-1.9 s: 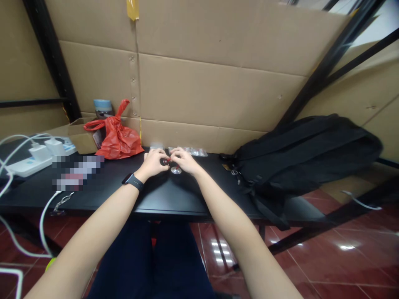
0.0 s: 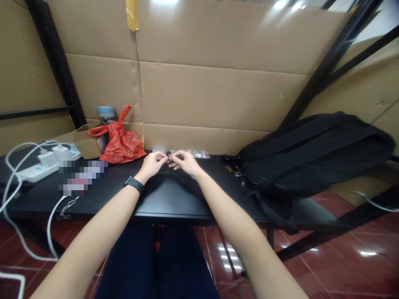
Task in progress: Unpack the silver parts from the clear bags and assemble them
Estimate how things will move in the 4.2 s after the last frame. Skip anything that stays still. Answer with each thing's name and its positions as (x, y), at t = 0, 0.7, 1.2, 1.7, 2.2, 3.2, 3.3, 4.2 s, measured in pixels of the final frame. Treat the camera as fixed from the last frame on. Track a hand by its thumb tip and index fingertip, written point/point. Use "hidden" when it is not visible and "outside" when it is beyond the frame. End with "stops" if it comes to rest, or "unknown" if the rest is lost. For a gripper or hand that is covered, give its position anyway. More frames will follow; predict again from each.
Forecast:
round silver disc: (170, 159) (175, 158) (185, 156) (187, 153) (190, 152) (182, 170) (181, 170) (176, 168)
round silver disc: (174, 161) (177, 160) (185, 158) (187, 154) (190, 154) (182, 171) (181, 172) (176, 170)
small clear plastic bag: (160, 149) (160, 149) (160, 149) (160, 149) (176, 157) (173, 166) stops
left hand: (196, 159)/(195, 161) (196, 160)/(195, 162) (186, 159)/(186, 160) (186, 158)/(187, 155) (196, 163)/(197, 164) (200, 181)/(206, 178) (199, 181)/(205, 179) (197, 179)/(203, 178)
right hand: (197, 158)/(199, 159) (197, 164)/(196, 154) (205, 159)/(209, 156) (208, 158)/(211, 156) (212, 158)/(214, 155) (208, 176)/(205, 171) (208, 176)/(204, 169) (206, 165)/(206, 162)

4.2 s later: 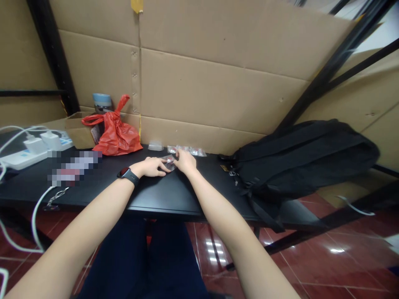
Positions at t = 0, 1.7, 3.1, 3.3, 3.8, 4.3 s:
small clear plastic bag: (168, 163) (164, 158) (192, 146) (190, 149) (190, 151) (201, 148)
left hand: (192, 175)/(198, 174) (189, 162)/(189, 163) (182, 159)/(183, 159) (183, 159)/(184, 159) (172, 158)/(175, 157) (173, 159)/(176, 158)

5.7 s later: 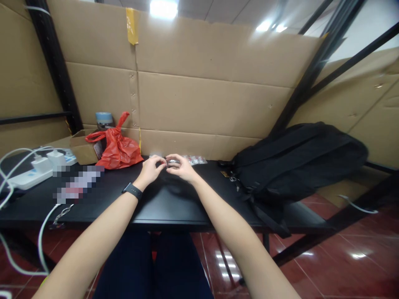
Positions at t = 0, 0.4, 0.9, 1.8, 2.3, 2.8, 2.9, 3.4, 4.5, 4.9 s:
round silver disc: (173, 164) (173, 161) (172, 169) (171, 180) stops
round silver disc: hidden hidden hidden (187, 176) (180, 166) (172, 164) (172, 164) (170, 164) (166, 168) (165, 169)
left hand: (192, 165)/(193, 165) (193, 163)/(194, 163) (184, 157)/(186, 158) (180, 168)/(180, 169) (184, 163)/(184, 164) (192, 165)/(191, 162) (192, 165)/(191, 161) (190, 164)/(188, 159) (196, 172)/(196, 163) (195, 170)/(194, 170)
right hand: (195, 171)/(195, 160) (195, 167)/(197, 160) (198, 166)/(200, 169) (212, 178)/(213, 172) (201, 170)/(203, 166) (192, 169)/(195, 162) (192, 169)/(195, 162) (192, 169)/(195, 161) (197, 164)/(198, 168) (196, 166)/(196, 169)

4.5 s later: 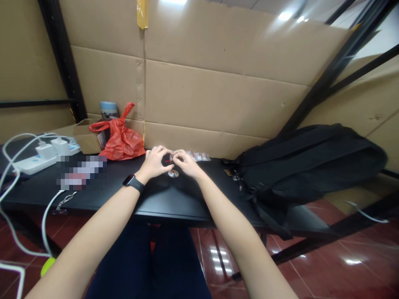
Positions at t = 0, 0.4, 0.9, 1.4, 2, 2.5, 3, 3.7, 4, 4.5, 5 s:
round silver disc: (173, 174) (173, 174) (172, 169) (174, 163) (178, 162) (180, 159) (185, 157) (186, 164) (183, 167) (177, 167) (173, 161)
round silver disc: (168, 160) (167, 162) (165, 163) (170, 161) (178, 160) (179, 158) (184, 155) (186, 163) (183, 165) (177, 165) (173, 161)
small clear plastic bag: (160, 149) (160, 149) (160, 149) (160, 149) (160, 149) (160, 149) (164, 152) (172, 163) (173, 164) (173, 168) (170, 163)
left hand: (199, 166)/(199, 158) (198, 164)/(196, 164) (190, 163)/(190, 164) (195, 162)/(194, 162) (188, 159)/(188, 162) (189, 159)/(189, 158) (189, 158)/(193, 155) (201, 180)/(203, 173) (199, 182)/(204, 176) (198, 183)/(204, 178) (190, 173)/(197, 165)
right hand: (200, 158)/(201, 162) (199, 160)/(199, 163) (198, 169)/(199, 169) (196, 161)/(197, 157) (200, 169)/(198, 159) (202, 169)/(200, 159) (206, 165)/(204, 156) (208, 173)/(207, 163) (207, 177)/(207, 167) (205, 171)/(200, 165) (202, 166)/(200, 160)

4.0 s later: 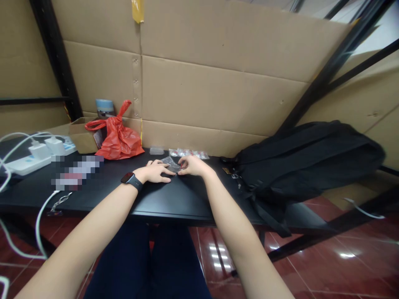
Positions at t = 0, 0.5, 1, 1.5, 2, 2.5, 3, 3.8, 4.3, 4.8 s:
round silver disc: (181, 166) (175, 166) (171, 161) hidden hidden hidden hidden hidden hidden hidden
round silver disc: (181, 164) (175, 165) (171, 160) hidden hidden hidden hidden hidden hidden hidden
small clear plastic bag: (171, 164) (171, 167) (168, 162) (170, 162) (170, 162) (170, 164) (171, 159) (177, 157) (190, 153) (207, 162)
left hand: (198, 182)/(202, 176) (196, 183)/(202, 178) (188, 172)/(196, 164) (191, 172)/(194, 165) (191, 164)/(188, 168) (193, 165)/(196, 166) (189, 165)/(189, 165) (192, 159)/(193, 163) (192, 161)/(192, 165) (188, 162)/(188, 165)
right hand: (206, 176)/(205, 166) (203, 170)/(199, 164) (200, 165)/(198, 159) (202, 167)/(200, 166) (201, 161)/(203, 167) (199, 165)/(196, 166) (199, 167)/(197, 159) (199, 159)/(202, 153) (212, 154)/(217, 149) (236, 163)/(238, 161)

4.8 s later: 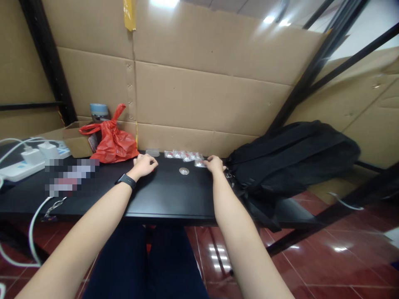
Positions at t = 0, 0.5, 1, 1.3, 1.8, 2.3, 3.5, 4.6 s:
round silver disc: (184, 171) (184, 171) (183, 170) (180, 162) (174, 159) (173, 160) (170, 159) (168, 157)
small red clip: hidden hidden (153, 169) (157, 166) (168, 159) (168, 161) (165, 159) (165, 156)
left hand: (184, 164)/(183, 167) (182, 168)/(178, 169) (183, 170)/(182, 170) (184, 166)/(183, 168) (193, 160)/(192, 161) (193, 160)/(193, 161) (190, 159)/(190, 160) (191, 157)/(191, 157)
right hand: (231, 163)/(233, 162) (216, 168)/(217, 164) (208, 174)/(207, 166) (202, 168)/(202, 159) (195, 165)/(195, 155) (196, 166)/(195, 154) (192, 164)/(195, 157) (194, 155)/(193, 159)

